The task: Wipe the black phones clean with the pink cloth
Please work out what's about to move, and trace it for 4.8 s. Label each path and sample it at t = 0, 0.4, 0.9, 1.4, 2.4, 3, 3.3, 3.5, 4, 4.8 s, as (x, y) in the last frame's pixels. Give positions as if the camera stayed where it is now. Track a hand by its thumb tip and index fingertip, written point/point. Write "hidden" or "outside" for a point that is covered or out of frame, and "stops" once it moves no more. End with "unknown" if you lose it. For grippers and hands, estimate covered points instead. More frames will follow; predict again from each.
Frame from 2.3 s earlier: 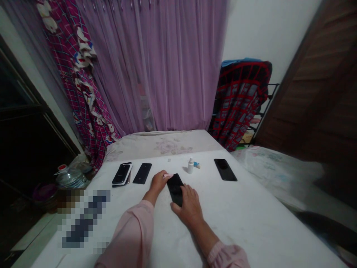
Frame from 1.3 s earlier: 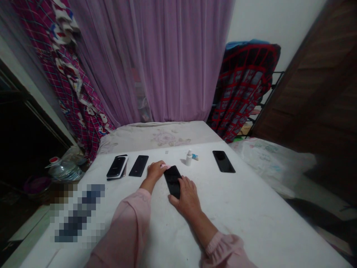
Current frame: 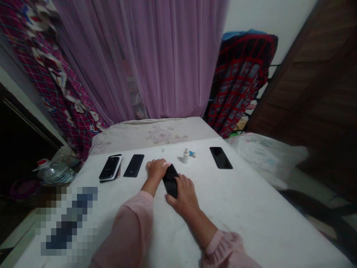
small pink cloth: (166, 165) (171, 171) (170, 163) (163, 172) (164, 171) (162, 178) (162, 173) (163, 170) (161, 178) (161, 173)
left hand: (169, 164)/(167, 166) (173, 171)/(171, 170) (172, 162)/(169, 163) (163, 172)/(162, 171) (165, 170)/(164, 172) (163, 177)/(162, 177) (163, 172)/(161, 175) (163, 169)/(162, 172) (162, 177)/(161, 178) (161, 172)/(160, 174)
right hand: (169, 195)/(174, 178) (169, 195)/(173, 178) (168, 194)/(174, 178) (173, 197)/(176, 181) (172, 182)/(173, 171) stops

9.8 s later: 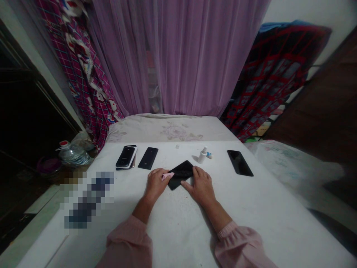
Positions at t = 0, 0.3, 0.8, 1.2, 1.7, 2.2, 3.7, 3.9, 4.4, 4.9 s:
small pink cloth: (167, 176) (166, 171) (167, 171) (169, 174) (169, 168) (169, 171) (169, 176) (170, 172) (171, 170) (173, 174)
right hand: (182, 180)/(192, 167) (183, 180)/(192, 167) (179, 185)/(180, 164) (178, 186)/(187, 170) stops

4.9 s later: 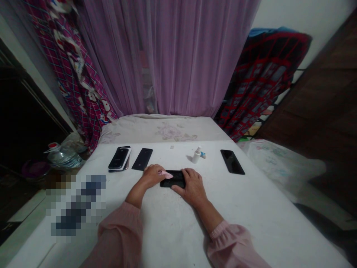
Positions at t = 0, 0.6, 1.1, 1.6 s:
black phone: (174, 179) (174, 179) (174, 179) (181, 177)
small pink cloth: (167, 175) (168, 170) (169, 173) (176, 166)
left hand: (169, 176)/(165, 174) (168, 171)/(167, 170) (170, 174)/(169, 172) (178, 166)/(176, 166)
right hand: (173, 186)/(181, 170) (173, 186)/(181, 170) (173, 186)/(181, 170) (181, 184)/(187, 169)

